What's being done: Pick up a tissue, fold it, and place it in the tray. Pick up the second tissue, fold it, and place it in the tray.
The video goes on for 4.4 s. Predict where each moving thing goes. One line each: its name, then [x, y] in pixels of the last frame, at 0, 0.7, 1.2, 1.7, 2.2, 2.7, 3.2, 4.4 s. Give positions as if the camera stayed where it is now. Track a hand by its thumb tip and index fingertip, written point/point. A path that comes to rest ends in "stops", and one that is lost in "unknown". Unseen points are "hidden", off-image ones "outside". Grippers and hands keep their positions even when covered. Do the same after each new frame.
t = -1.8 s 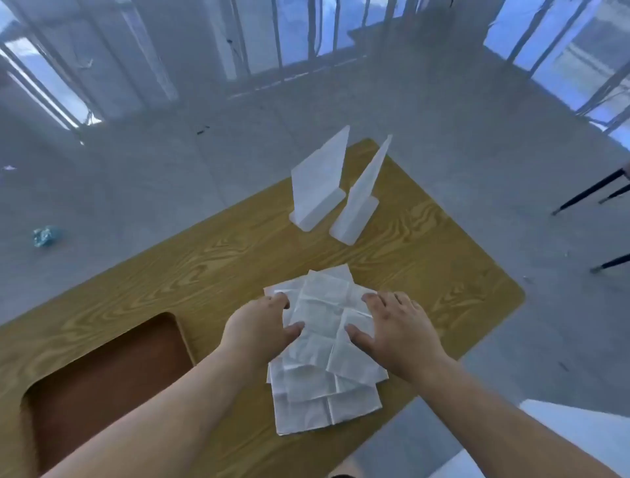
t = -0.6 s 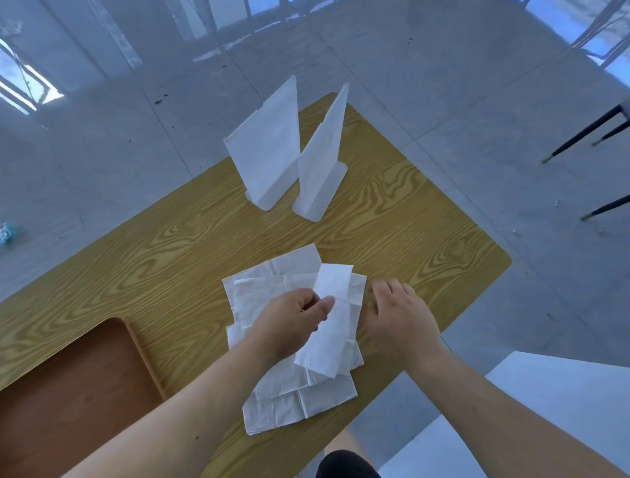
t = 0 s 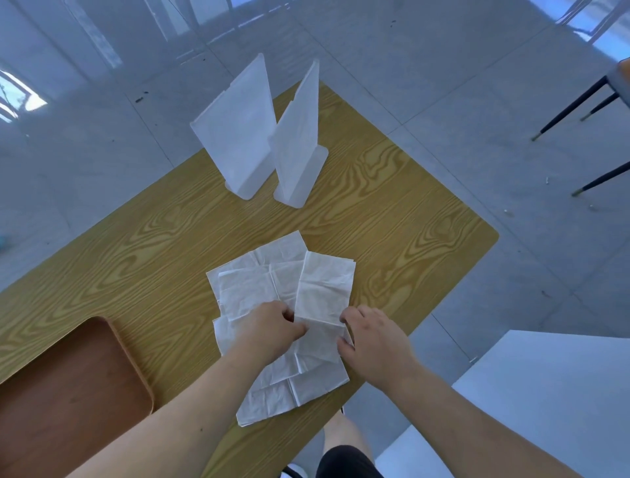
white paper tissue: [323, 304] [261, 277] [107, 312] outside [9, 443] [35, 417] [43, 418] [43, 418]
white paper tissue: [281, 366] [281, 366] [281, 366] [281, 366] [281, 366] [281, 366] [281, 366] [270, 322]
left hand: [305, 326]/[293, 330] [243, 274]/[193, 221] [48, 308]/[62, 314] outside outside [46, 459]/[41, 419] [163, 363]/[160, 359] [255, 305]/[250, 320]
right hand: [338, 334]/[342, 320] [279, 269]/[275, 263] [117, 288]/[107, 288] [10, 391]/outside [40, 425]/[37, 396] [66, 436]/[51, 417] [224, 354]/[216, 328] [315, 312]/[307, 292]

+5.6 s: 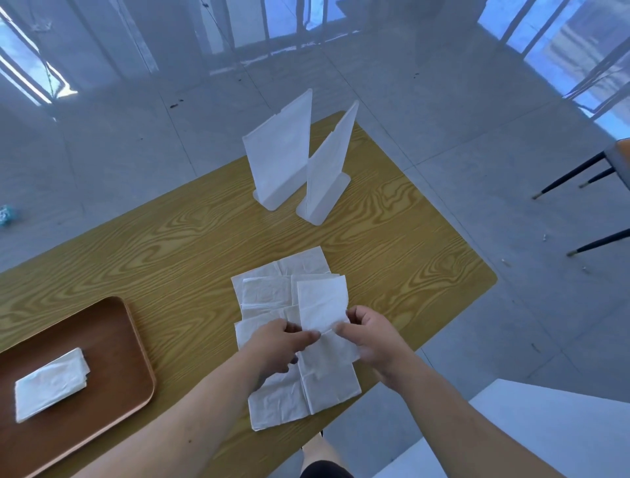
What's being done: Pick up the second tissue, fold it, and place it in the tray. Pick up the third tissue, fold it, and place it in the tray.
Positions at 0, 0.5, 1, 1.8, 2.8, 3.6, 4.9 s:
white paper tissue: [323, 320] [256, 289] [151, 324] [19, 358] outside [34, 398] [45, 388]
left hand: [319, 333]/[304, 337] [206, 274]/[215, 273] [98, 334]/[104, 295] outside outside outside [226, 345]/[225, 326]
right hand: [333, 330]/[333, 323] [252, 300]/[277, 243] [128, 330]/[151, 270] outside outside [42, 395]/[19, 376] [259, 341]/[255, 320]

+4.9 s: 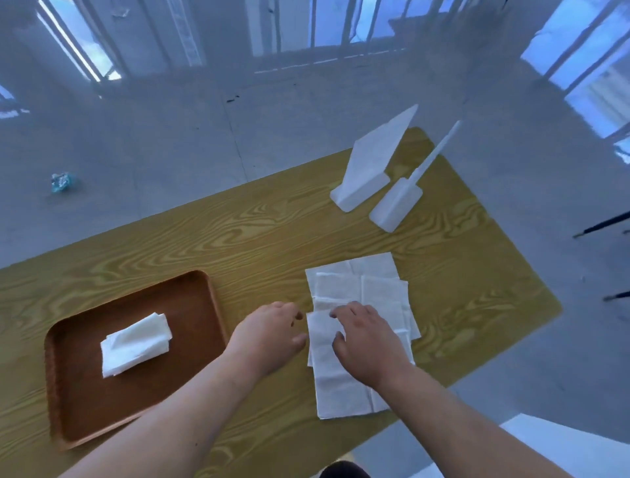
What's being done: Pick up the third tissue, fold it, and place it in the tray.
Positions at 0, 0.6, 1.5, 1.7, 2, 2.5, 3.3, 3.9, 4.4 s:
white paper tissue: [349, 379] [349, 379] [313, 289] [257, 283] [172, 297] [136, 318] [160, 293] [107, 333] [123, 331]
left hand: [308, 331]/[303, 313] [363, 317]/[348, 301] [287, 272]/[299, 273] [229, 271]/[246, 268] [139, 283]/[167, 277] [92, 291]/[101, 280] [117, 301]/[116, 296] [107, 263]/[102, 264] [67, 286]/[89, 302]
right hand: [339, 332]/[332, 312] [394, 346]/[382, 328] [357, 288]/[357, 294] [290, 281]/[290, 289] [217, 294]/[217, 289] [192, 284]/[212, 224] [234, 255]/[230, 257] [145, 340]/[161, 318] [162, 303]/[148, 301]

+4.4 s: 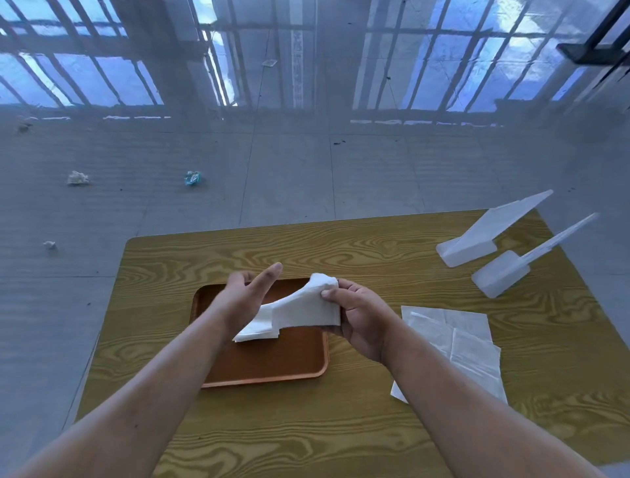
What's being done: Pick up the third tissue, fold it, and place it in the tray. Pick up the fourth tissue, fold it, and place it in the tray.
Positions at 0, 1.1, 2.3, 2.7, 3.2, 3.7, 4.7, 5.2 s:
white paper tissue: [308, 306] [301, 298] [253, 319] [259, 320] [260, 319] [257, 324] stops
white paper tissue: [458, 355] [458, 355] [458, 355] [458, 355] [458, 355] [458, 355] [458, 355] [455, 373]
left hand: [281, 262]/[258, 277] [293, 299]/[291, 295] [234, 300]/[239, 308] [239, 330]/[237, 305] [264, 342]/[262, 325] [405, 342]/[401, 321] [465, 350]/[452, 322] [473, 351]/[460, 337]
right hand: [322, 295]/[310, 291] [315, 295]/[312, 294] [269, 317]/[260, 300] [273, 328]/[271, 302] [285, 349]/[279, 322] [437, 371]/[436, 341] [487, 408]/[477, 384] [493, 402]/[486, 373]

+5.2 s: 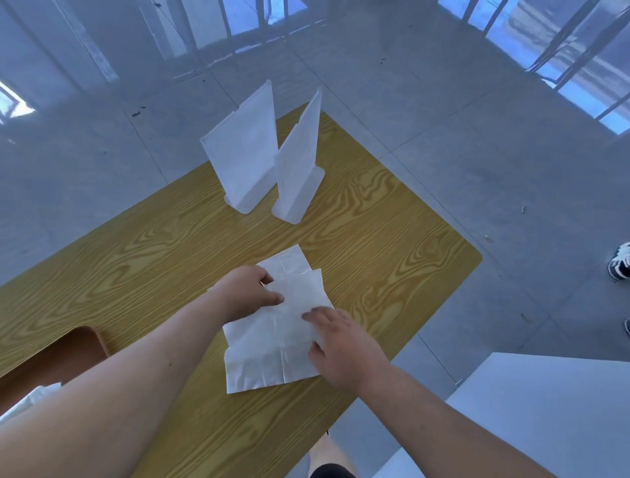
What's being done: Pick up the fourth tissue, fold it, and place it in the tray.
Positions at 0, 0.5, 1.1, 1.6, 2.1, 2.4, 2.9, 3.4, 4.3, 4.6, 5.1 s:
white paper tissue: [278, 330] [190, 335] outside outside outside outside outside outside outside outside outside
left hand: [283, 299]/[268, 291] [147, 300]/[187, 305] outside outside outside outside outside outside outside outside outside
right hand: [313, 340]/[304, 311] [229, 319]/[230, 318] [19, 391]/[70, 316] [64, 345]/[37, 351] [11, 423]/[21, 384] outside outside outside outside outside [8, 446]/outside

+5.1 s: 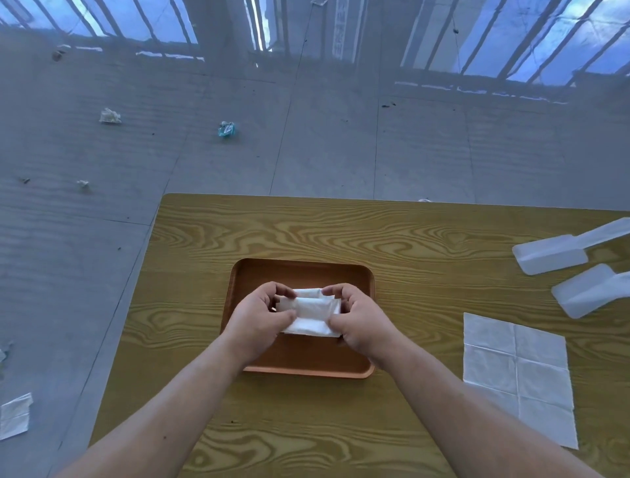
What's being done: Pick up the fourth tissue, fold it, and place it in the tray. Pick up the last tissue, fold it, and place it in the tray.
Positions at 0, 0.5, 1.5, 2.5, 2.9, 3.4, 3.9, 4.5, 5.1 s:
white paper tissue: [310, 315] [302, 305] [320, 315] stops
white paper tissue: [518, 376] [518, 376] [518, 376] [510, 389] [515, 365] [472, 327] [439, 310] [449, 306] [440, 290]
left hand: [293, 316]/[296, 301] [296, 341]/[297, 305] [505, 379]/[507, 340] [483, 352]/[472, 350] [509, 344]/[487, 326] [451, 296]/[439, 269] [397, 285]/[402, 268] [427, 270]/[432, 270] [434, 287]/[384, 288]
right hand: [332, 325]/[320, 298] [311, 348]/[305, 311] [538, 404]/[555, 366] [539, 412]/[556, 431] [546, 383]/[549, 374] [528, 329]/[521, 306] [490, 317]/[494, 285] [476, 335]/[474, 311] [446, 309]/[432, 298]

